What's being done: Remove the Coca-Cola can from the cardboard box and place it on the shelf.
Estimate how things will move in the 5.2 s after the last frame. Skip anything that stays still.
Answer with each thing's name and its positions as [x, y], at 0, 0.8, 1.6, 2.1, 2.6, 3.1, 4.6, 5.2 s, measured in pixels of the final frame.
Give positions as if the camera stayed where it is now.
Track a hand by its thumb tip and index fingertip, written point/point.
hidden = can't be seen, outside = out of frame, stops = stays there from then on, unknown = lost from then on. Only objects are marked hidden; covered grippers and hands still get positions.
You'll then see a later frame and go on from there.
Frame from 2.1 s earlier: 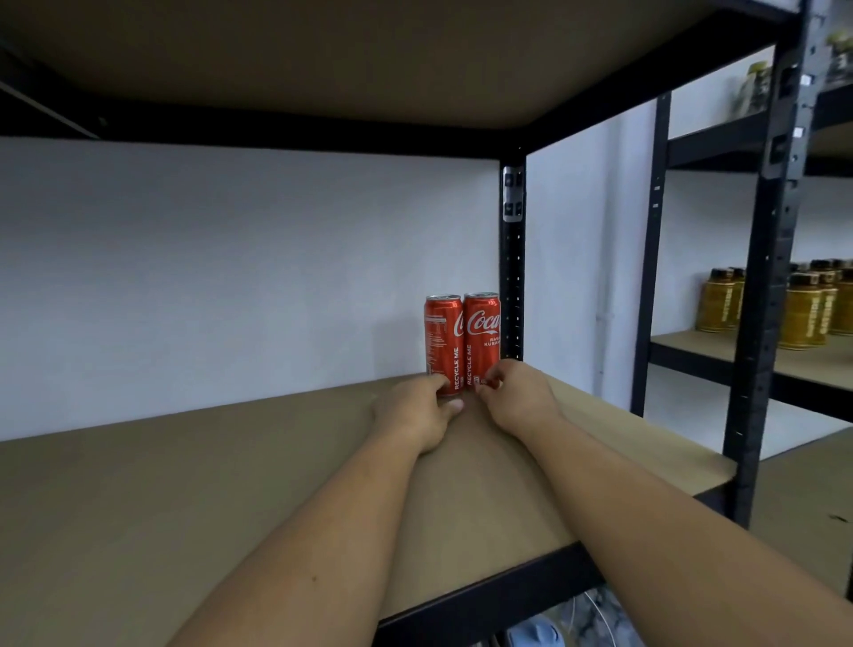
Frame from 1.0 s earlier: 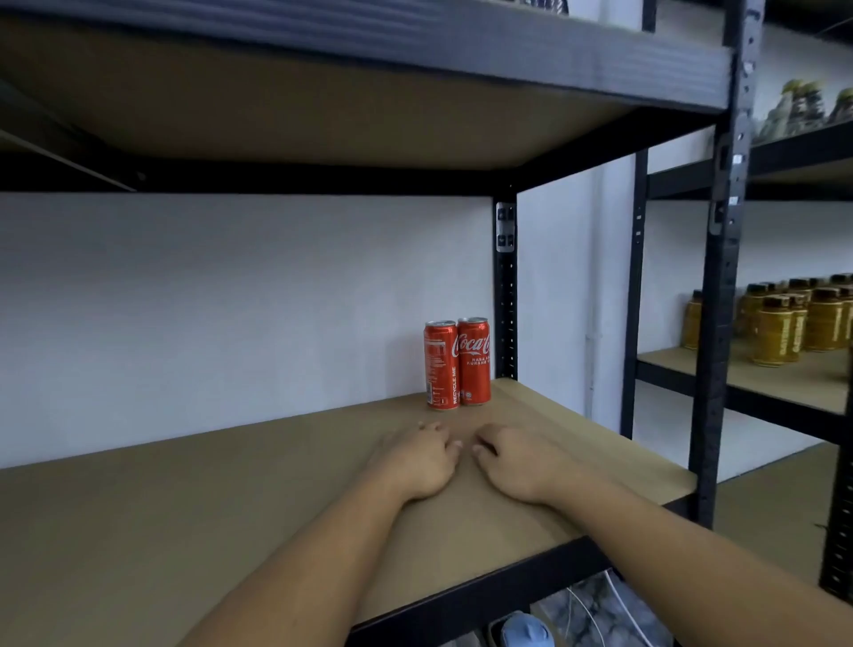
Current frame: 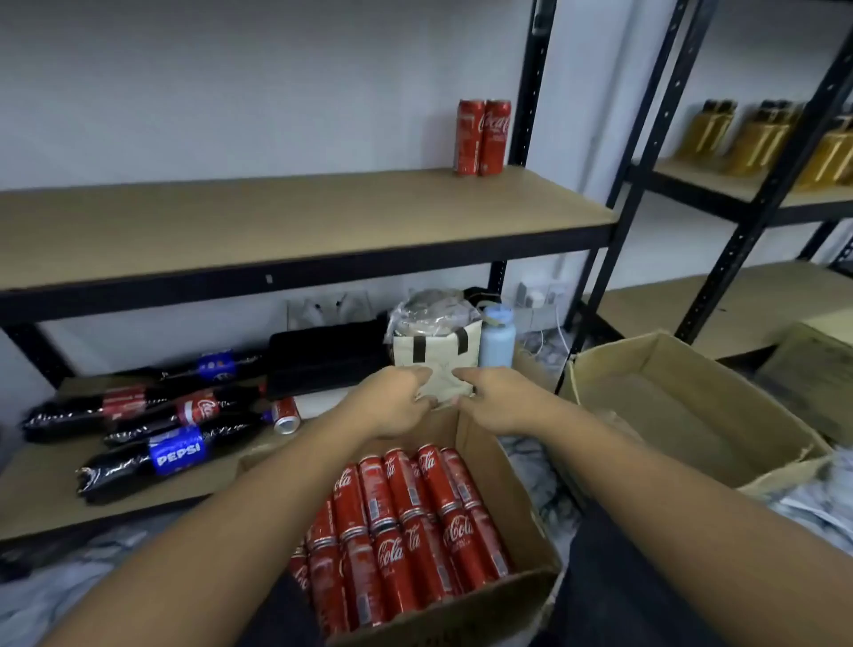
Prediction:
red Coca-Cola can: [437, 478] [437, 478] [442, 463] [447, 458] [442, 446] [422, 419] [412, 174] [420, 146]
red Coca-Cola can: [468, 548] [468, 548] [460, 527] [470, 472] [467, 460] [462, 427] [449, 164] [451, 143]
left hand: [432, 397]/[424, 390] [443, 480]/[434, 468] [456, 481]/[420, 435] [457, 475]/[448, 442] [448, 462]/[446, 427] [432, 429]/[432, 383] [417, 215]/[409, 177] [431, 179]/[419, 162]
right hand: [453, 394]/[457, 371] [448, 516]/[455, 505] [450, 532]/[470, 505] [463, 485]/[474, 456] [467, 480]/[481, 440] [450, 435]/[474, 396] [454, 198]/[461, 132] [444, 180]/[457, 156]

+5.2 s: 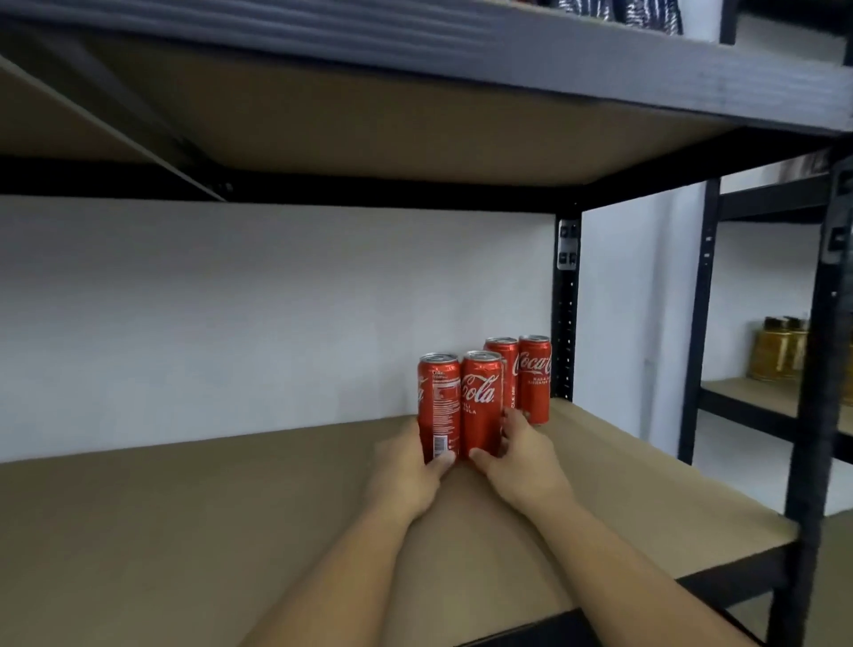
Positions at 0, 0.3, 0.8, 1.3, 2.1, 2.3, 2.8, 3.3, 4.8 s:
red Coca-Cola can: [439, 407] [439, 407] [432, 403] [429, 401] [426, 394] stops
red Coca-Cola can: [481, 404] [482, 405] [474, 404] [469, 400] [466, 390] stops
left hand: [456, 455]/[437, 427] [443, 450]/[431, 456] [449, 460]/[448, 449] [452, 462]/[442, 442] outside/[423, 588] outside outside outside outside
right hand: [475, 456]/[491, 417] [498, 445]/[506, 431] [488, 446]/[497, 438] [483, 449]/[487, 441] outside/[468, 607] outside unknown

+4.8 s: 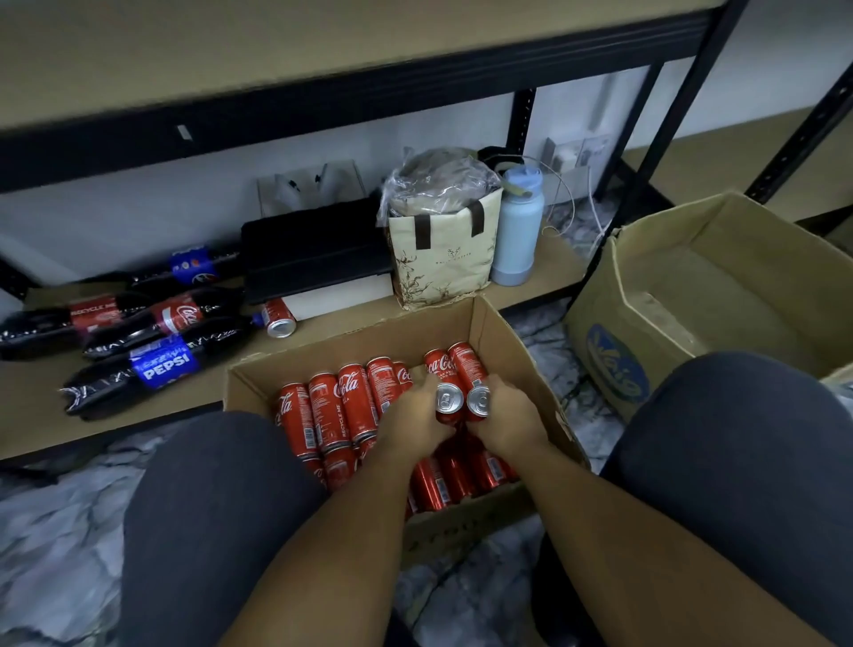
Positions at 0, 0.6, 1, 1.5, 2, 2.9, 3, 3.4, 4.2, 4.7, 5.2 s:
red Coca-Cola can: [448, 404] [436, 394] [422, 279] outside outside outside stops
red Coca-Cola can: [478, 407] [474, 396] [481, 284] outside outside outside stops
left hand: [453, 432]/[442, 383] [450, 422]/[443, 376] [432, 292]/[423, 223] outside outside outside outside outside [416, 165]/[404, 122] [388, 400]/[384, 382] [389, 413]/[380, 382]
right hand: [467, 420]/[482, 389] [462, 409]/[480, 378] [465, 298]/[485, 210] outside outside outside outside outside [449, 144]/[445, 105] [423, 417]/[427, 405] [407, 453]/[413, 427]

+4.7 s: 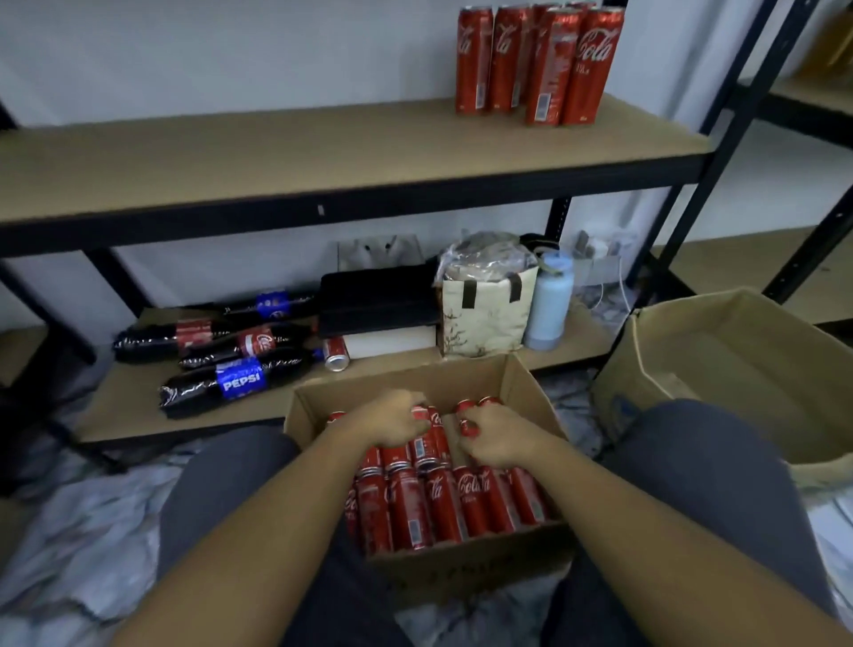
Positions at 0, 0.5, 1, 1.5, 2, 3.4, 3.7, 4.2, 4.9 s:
red Coca-Cola can: [424, 438] [424, 438] [421, 432] [431, 432] [446, 422] [434, 189] [398, 80] [398, 113] [394, 75]
red Coca-Cola can: [446, 504] [446, 504] [447, 499] [447, 489] [479, 449] [486, 179] [448, 59] [442, 103] [428, 71]
left hand: [428, 424]/[426, 410] [423, 444]/[418, 417] [441, 450]/[422, 399] [442, 437]/[428, 407] [451, 447]/[450, 403] [442, 164]/[439, 116] [401, 19]/outside [403, 152]/[397, 103] [405, 106]/[392, 88]
right hand: [456, 441]/[460, 434] [436, 481]/[442, 461] [433, 497]/[438, 461] [444, 499]/[445, 471] [470, 466]/[483, 433] [477, 150]/[491, 111] outside [445, 132]/[438, 69] [423, 103]/[439, 82]

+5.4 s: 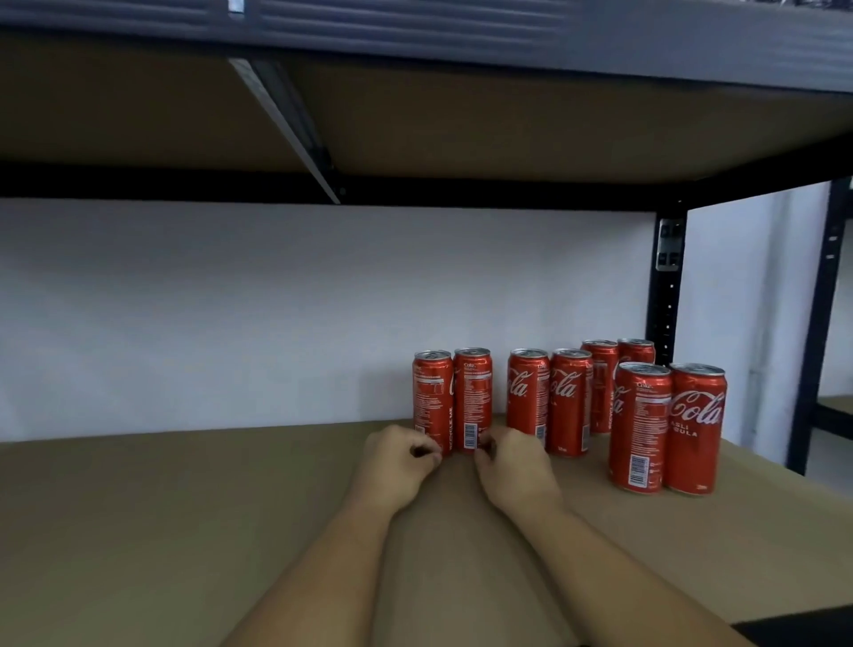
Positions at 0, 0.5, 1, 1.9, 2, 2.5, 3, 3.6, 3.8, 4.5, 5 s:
red Coca-Cola can: [472, 400] [470, 393] [460, 375] stops
left hand: [442, 457]/[446, 450] [448, 455]/[438, 432] [446, 459]/[435, 438] outside outside outside outside outside outside unknown
right hand: [478, 447]/[477, 442] [473, 454]/[472, 443] [473, 468]/[475, 460] outside outside unknown

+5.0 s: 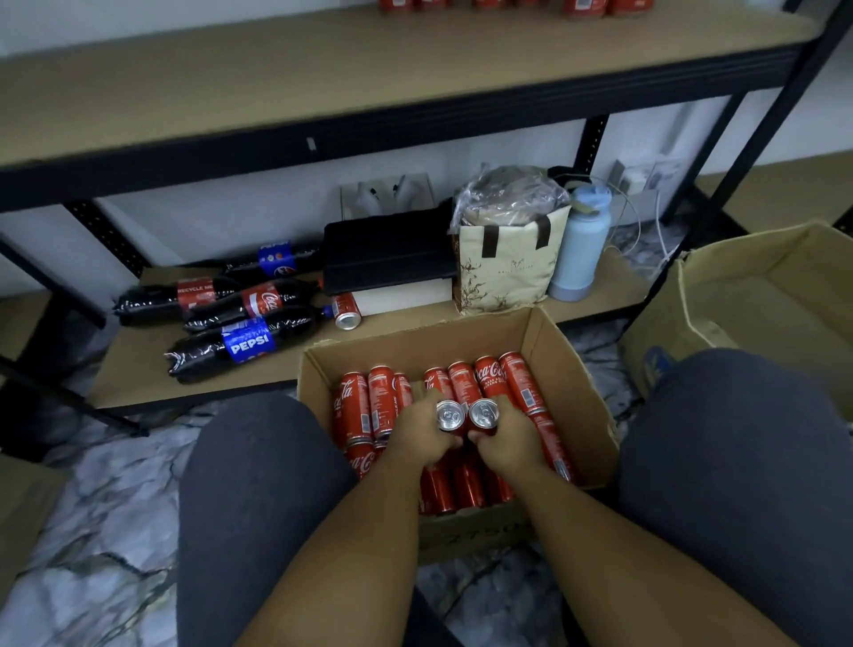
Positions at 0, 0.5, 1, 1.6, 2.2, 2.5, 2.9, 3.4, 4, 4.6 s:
red Coca-Cola can: [450, 422] [443, 230] outside outside outside outside outside outside outside hidden
red Coca-Cola can: [482, 420] [510, 201] outside outside outside outside outside outside outside hidden
left hand: [459, 447]/[450, 407] [453, 221]/[448, 155] outside [439, 13]/outside [455, 25]/[450, 38] [467, 31]/[455, 27] [462, 38]/[454, 23] [434, 69]/[417, 64] [404, 322]/[398, 288] [393, 423]/[380, 384]
right hand: [466, 439]/[482, 411] [491, 201]/[518, 144] outside [473, 17]/outside [491, 20]/[511, 1] [496, 23]/[503, 16] [490, 27]/[491, 15] [478, 60]/[487, 67] [418, 331]/[415, 295] [397, 463]/[400, 447]

